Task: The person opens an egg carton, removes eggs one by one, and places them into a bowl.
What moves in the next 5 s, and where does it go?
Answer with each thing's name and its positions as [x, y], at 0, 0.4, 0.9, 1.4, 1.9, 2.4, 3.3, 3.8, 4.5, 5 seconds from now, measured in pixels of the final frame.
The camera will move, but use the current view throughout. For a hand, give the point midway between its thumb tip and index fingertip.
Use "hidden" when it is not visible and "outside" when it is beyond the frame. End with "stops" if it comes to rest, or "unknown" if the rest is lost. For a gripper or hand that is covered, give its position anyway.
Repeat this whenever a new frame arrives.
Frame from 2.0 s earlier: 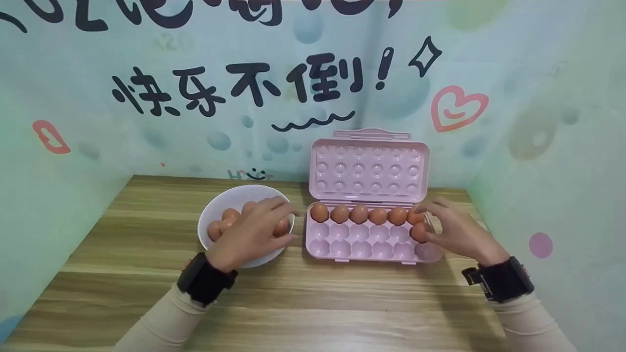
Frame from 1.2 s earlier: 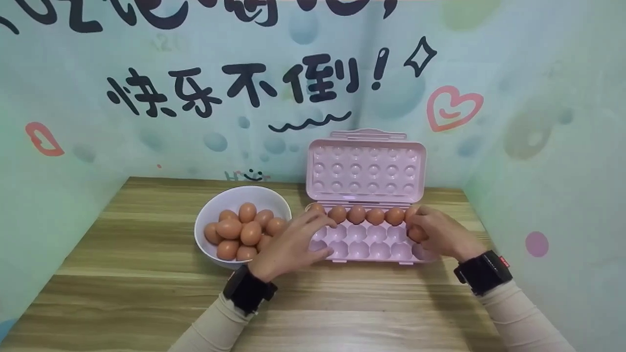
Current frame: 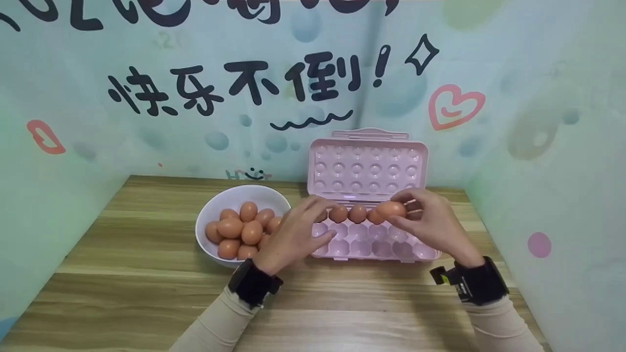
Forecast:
brown egg: [391, 210] [365, 215] [354, 226] [352, 223] [291, 196] [256, 206] [252, 212] hidden hidden [249, 211]
left hand: [336, 211] [343, 210] [351, 220] [352, 216] [296, 191] [259, 197] [252, 204] [276, 197] [304, 206] [310, 210]
right hand: [388, 205] [364, 209] [355, 218] [353, 215] [367, 203] [368, 203] [369, 203] [366, 203] [364, 201] [332, 198]

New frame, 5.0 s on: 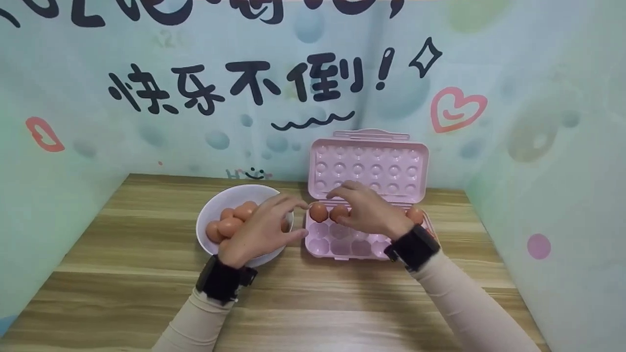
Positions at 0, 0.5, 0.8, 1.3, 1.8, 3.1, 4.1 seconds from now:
brown egg: [318, 211] [316, 212] [315, 213] [315, 213] [318, 208] [338, 230] [280, 191]
left hand: [307, 213] [307, 216] [306, 216] [306, 217] [305, 213] [338, 224] [284, 186]
right hand: [330, 201] [314, 209] [313, 212] [312, 208] [313, 202] [340, 221] [356, 207]

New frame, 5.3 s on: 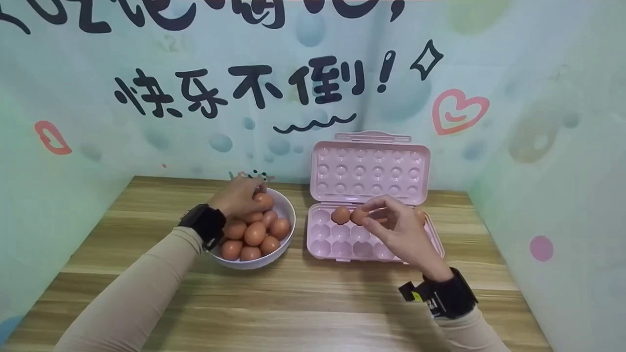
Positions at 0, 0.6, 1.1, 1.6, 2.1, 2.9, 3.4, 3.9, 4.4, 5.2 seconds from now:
brown egg: [340, 215] [340, 215] [340, 215] [340, 215] [338, 215] [338, 215] [341, 208] [350, 211] [348, 224] [339, 231]
left hand: [263, 193] [275, 183] [302, 196] [315, 209] [315, 212] [316, 213] [315, 210] [324, 211] [338, 220] [339, 224]
right hand: [358, 209] [365, 202] [357, 194] [338, 203] [333, 213] [336, 217] [337, 203] [347, 206] [348, 217] [341, 223]

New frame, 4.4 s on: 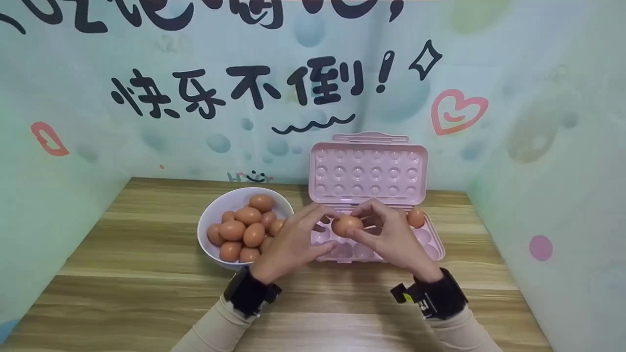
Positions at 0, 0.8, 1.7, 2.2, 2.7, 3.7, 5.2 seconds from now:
brown egg: [347, 226] [339, 233] [270, 205] [267, 215] [268, 213] hidden [269, 214]
left hand: [337, 222] [338, 225] [273, 198] [270, 207] [271, 206] [302, 213] [325, 233]
right hand: [347, 218] [341, 225] [362, 210] [367, 209] [365, 211] [364, 202] [351, 211]

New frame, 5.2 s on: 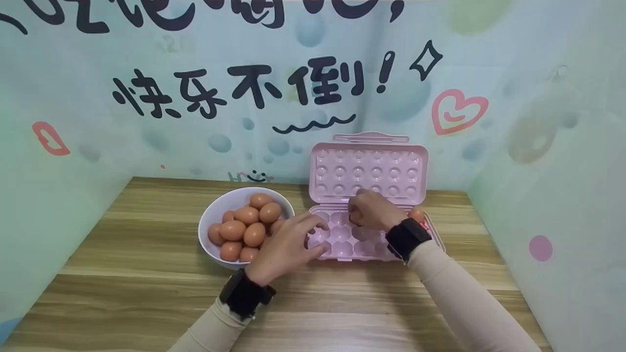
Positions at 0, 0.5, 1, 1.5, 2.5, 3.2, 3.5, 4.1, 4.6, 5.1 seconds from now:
brown egg: [356, 215] [356, 215] [358, 210] [360, 213] [345, 238] [268, 199] [238, 198] [223, 209] [222, 214] [220, 214]
left hand: [326, 231] [325, 231] [326, 228] [335, 219] [347, 230] [272, 194] [243, 193] [225, 202] [224, 207] [231, 199]
right hand: [352, 210] [351, 210] [352, 207] [359, 207] [347, 228] [374, 207] [377, 206] [379, 206] [380, 207] [384, 205]

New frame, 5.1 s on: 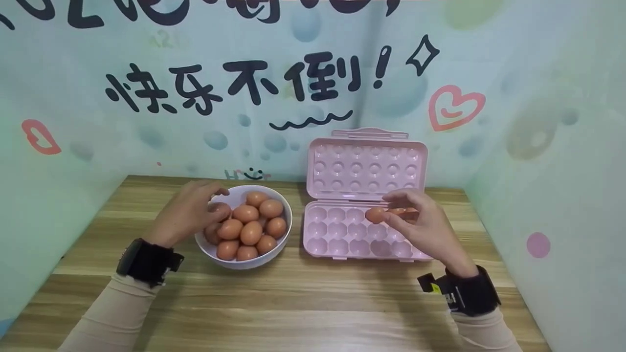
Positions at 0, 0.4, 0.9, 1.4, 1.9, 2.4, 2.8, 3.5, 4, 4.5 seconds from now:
brown egg: [375, 215] [375, 215] [375, 215] [375, 215] [372, 212] [372, 211] [373, 206] [357, 216] [343, 231] [318, 222]
left hand: [227, 196] [257, 193] [301, 198] [325, 216] [328, 223] [328, 222] [328, 217] [336, 216] [343, 227] [318, 216]
right hand: [381, 201] [386, 194] [370, 198] [368, 206] [370, 214] [370, 211] [369, 202] [356, 211] [345, 225] [357, 215]

